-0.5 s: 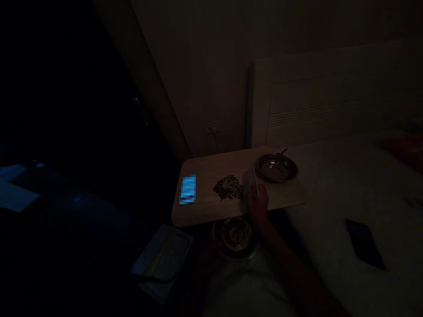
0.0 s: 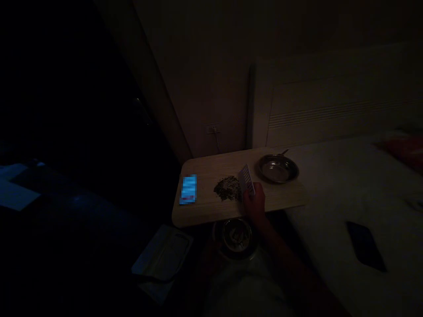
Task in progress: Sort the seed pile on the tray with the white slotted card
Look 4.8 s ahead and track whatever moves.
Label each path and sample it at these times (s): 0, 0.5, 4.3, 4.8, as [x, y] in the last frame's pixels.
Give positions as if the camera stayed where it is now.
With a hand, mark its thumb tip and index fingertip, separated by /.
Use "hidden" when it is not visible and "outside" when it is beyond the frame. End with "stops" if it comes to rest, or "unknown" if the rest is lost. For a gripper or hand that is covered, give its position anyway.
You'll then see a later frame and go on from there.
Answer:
white slotted card: [246, 182] [249, 180] [245, 200] [252, 199]
left hand: [222, 242]/[223, 225] [222, 243]/[222, 225] [219, 245]/[210, 225] [219, 245]/[211, 226]
right hand: [248, 190]/[247, 187] [252, 187]/[252, 185] [251, 203]/[252, 200] [259, 201]/[259, 198]

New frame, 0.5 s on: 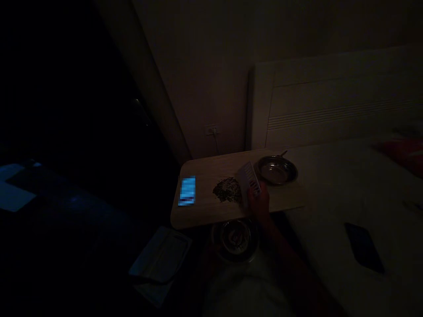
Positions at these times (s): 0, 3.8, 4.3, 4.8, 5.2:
white slotted card: [249, 180] [244, 201] [251, 200] [242, 198] [241, 197]
left hand: [221, 245]/[221, 226] [218, 246]/[209, 226] stops
right hand: [251, 188]/[251, 186] [251, 204]/[252, 201] [258, 202]/[258, 199] [250, 200]/[248, 197] [249, 200]/[247, 197]

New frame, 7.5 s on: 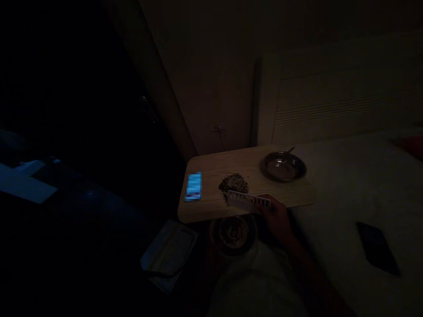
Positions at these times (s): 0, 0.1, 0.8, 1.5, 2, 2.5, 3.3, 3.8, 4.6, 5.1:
white slotted card: [249, 202] [249, 201] [257, 197] [255, 198] [267, 198] [270, 199] [261, 205] [249, 196] [243, 198] [239, 202]
right hand: [257, 204]/[256, 202] [257, 204]/[256, 202] [264, 200]/[265, 197] [263, 201]/[262, 198] [276, 198]/[278, 196] [277, 199]/[279, 197] [270, 204]/[271, 203] [257, 198]/[255, 195] [252, 200]/[250, 197] [247, 203]/[244, 200]

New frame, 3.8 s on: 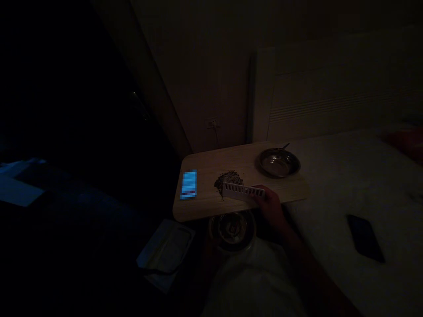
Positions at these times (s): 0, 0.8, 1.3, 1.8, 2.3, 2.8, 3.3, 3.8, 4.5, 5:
white slotted card: [244, 193] [239, 194] [234, 198] [236, 202] [236, 204] [233, 204] [230, 205] [231, 211] [234, 216] [237, 216]
right hand: [252, 194]/[250, 192] [247, 196]/[246, 193] [243, 199]/[239, 197] [245, 202]/[241, 201] [245, 204]/[241, 203] [241, 204]/[237, 204] [237, 204]/[232, 205] [239, 207]/[233, 210] [245, 211]/[239, 213] [248, 212]/[241, 215]

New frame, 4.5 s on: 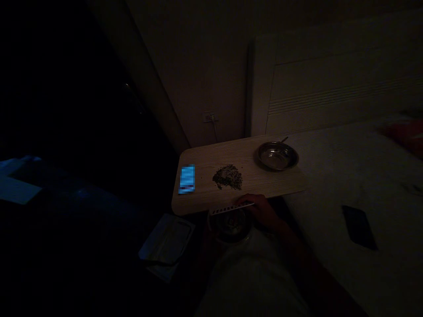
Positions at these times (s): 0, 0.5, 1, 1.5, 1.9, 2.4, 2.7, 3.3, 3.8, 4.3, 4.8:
white slotted card: [232, 209] [235, 209] [237, 208] [239, 199] [236, 187] [237, 186] [236, 187] [236, 188] [233, 188] [233, 191] [233, 193]
right hand: [243, 204]/[237, 206] [246, 205]/[239, 207] [246, 204]/[241, 206] [249, 197]/[243, 198] [247, 191]/[241, 188] [247, 191]/[241, 187] [246, 191]/[240, 188] [246, 191]/[241, 188] [243, 191]/[237, 188] [243, 193]/[237, 191] [243, 195]/[237, 192]

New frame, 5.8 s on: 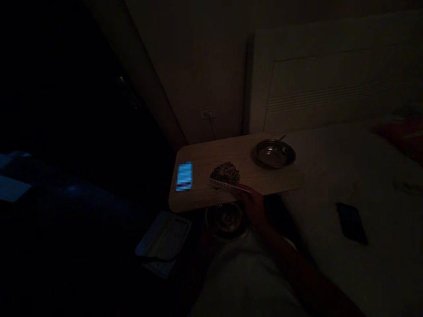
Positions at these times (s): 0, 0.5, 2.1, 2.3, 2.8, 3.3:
white slotted card: [229, 187] [226, 190] [221, 192] [219, 193] [220, 196] [219, 198]
right hand: [239, 191]/[235, 187] [237, 193]/[230, 189] [231, 193]/[224, 190] [231, 195]/[224, 192] [233, 198]/[224, 195] [233, 200]/[224, 196]

